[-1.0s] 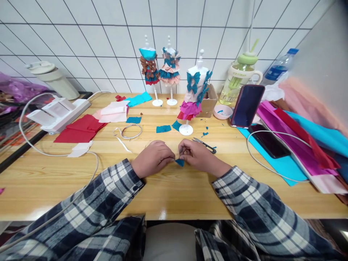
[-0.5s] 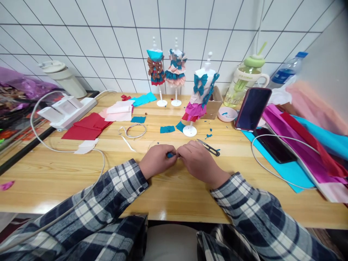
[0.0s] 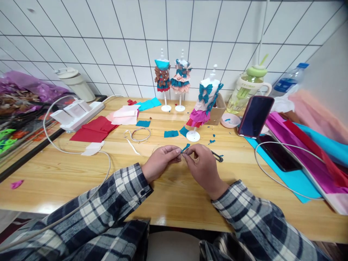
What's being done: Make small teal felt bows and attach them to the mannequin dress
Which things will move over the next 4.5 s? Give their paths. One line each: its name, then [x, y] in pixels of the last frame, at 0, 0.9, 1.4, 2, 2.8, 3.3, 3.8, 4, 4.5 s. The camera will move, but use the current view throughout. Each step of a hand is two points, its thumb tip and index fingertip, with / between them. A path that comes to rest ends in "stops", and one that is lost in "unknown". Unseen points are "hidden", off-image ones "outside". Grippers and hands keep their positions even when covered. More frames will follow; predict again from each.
small teal felt piece: [185, 149] [187, 150] [188, 153] [187, 153] [185, 156] [181, 152] [177, 147] [173, 142] [178, 146]
black and silver utility knife: [216, 156] [216, 156] [216, 156] [216, 156] [216, 156] [208, 144] [202, 143] [194, 149] [185, 155]
left hand: [182, 151]/[182, 155] [183, 154]/[182, 155] [186, 160]/[185, 157] [180, 157]/[179, 160] [183, 159]/[181, 162] [178, 155]/[178, 156] [175, 149]/[174, 152] [172, 145]/[171, 148] [175, 148]/[176, 150]
right hand: [186, 154]/[187, 156] [184, 156]/[186, 142] [186, 155]/[184, 153] [186, 160]/[185, 141] [183, 160]/[182, 155] [201, 148]/[203, 146] [202, 148]/[203, 149] [192, 150]/[190, 149] [183, 155]/[181, 161]

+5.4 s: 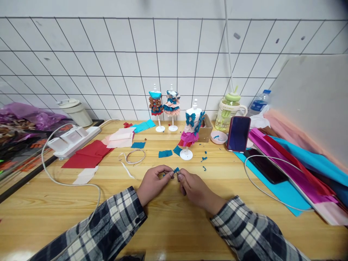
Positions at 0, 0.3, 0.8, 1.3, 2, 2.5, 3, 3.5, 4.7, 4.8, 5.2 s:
small teal felt piece: [176, 170] [176, 169] [173, 185] [180, 191] [174, 167] [176, 170] [177, 173] [178, 170] [175, 176] [177, 174] [179, 174]
black and silver utility knife: [182, 186] [183, 186] [183, 184] [188, 170] [190, 170] hidden hidden hidden [192, 169] stops
left hand: [173, 173]/[174, 175] [174, 173]/[175, 175] [176, 190]/[176, 171] [179, 197]/[177, 168] [174, 172]/[173, 173] [175, 174]/[174, 175] [176, 177]/[176, 179] [176, 176]/[176, 178] [178, 182]/[175, 170] [177, 178]/[175, 174] [175, 175]/[174, 179]
right hand: [179, 176]/[181, 184] [180, 175]/[182, 183] [178, 173]/[175, 188] [181, 178]/[183, 177] [188, 164]/[185, 173] [179, 177]/[179, 185] [178, 177]/[178, 185] [180, 175]/[182, 185] [182, 176]/[181, 176] [183, 174]/[183, 175] [188, 169]/[186, 169]

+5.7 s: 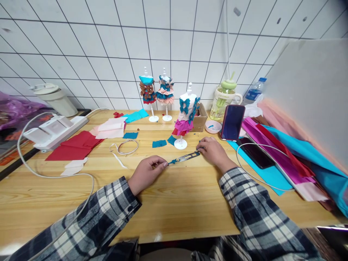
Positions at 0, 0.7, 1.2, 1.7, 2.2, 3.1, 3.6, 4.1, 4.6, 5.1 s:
small teal felt piece: [171, 162] [169, 161] [170, 160] [170, 175] [169, 175] [170, 173] [170, 174] [169, 160] [172, 163] [172, 161]
right hand: [200, 149]/[197, 150] [201, 146]/[196, 140] [199, 148]/[199, 147] [183, 157]/[183, 149] [174, 167]/[172, 160] [172, 170]/[169, 164] [177, 165]/[173, 158] [172, 165]/[178, 155] [171, 167]/[171, 158] [171, 166]/[172, 159]

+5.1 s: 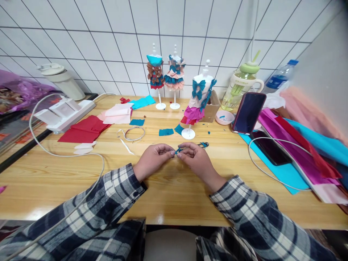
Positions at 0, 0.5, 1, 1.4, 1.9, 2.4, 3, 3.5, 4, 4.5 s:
right hand: [177, 155]/[178, 148] [177, 156]/[179, 153] [177, 155]/[179, 154] [177, 155]/[179, 155] [176, 155]/[178, 153] [177, 156]/[176, 151] [178, 155]/[180, 154] stops

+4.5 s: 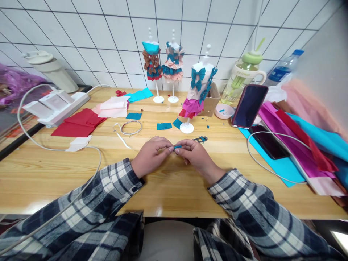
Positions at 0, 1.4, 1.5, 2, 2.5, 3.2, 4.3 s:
left hand: [174, 149]/[174, 152] [174, 146]/[175, 151] [174, 147]/[175, 152] [175, 147]/[179, 150] [174, 145]/[171, 143] [175, 146]/[173, 146] [174, 149]/[173, 151]
right hand: [175, 150]/[176, 147] [207, 134]/[201, 126] [201, 136]/[195, 128] [180, 147]/[179, 147] [177, 147]/[176, 149] [179, 146]/[179, 147] [179, 151]/[180, 151]

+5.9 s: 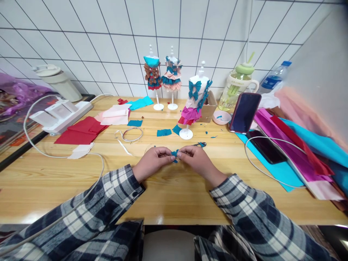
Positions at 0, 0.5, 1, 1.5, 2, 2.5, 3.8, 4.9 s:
left hand: [178, 159]/[175, 160] [177, 155]/[177, 153] [176, 155]/[174, 157] [176, 156]/[174, 157] [175, 158]/[172, 159] [174, 158]/[173, 156] [175, 160]/[176, 156] [173, 157]/[173, 159]
right hand: [177, 155]/[177, 157] [183, 146]/[184, 148] [182, 146]/[184, 149] [178, 152]/[178, 143] [177, 165]/[177, 142] [176, 158]/[177, 145] [177, 159]/[174, 159] [179, 158]/[176, 156]

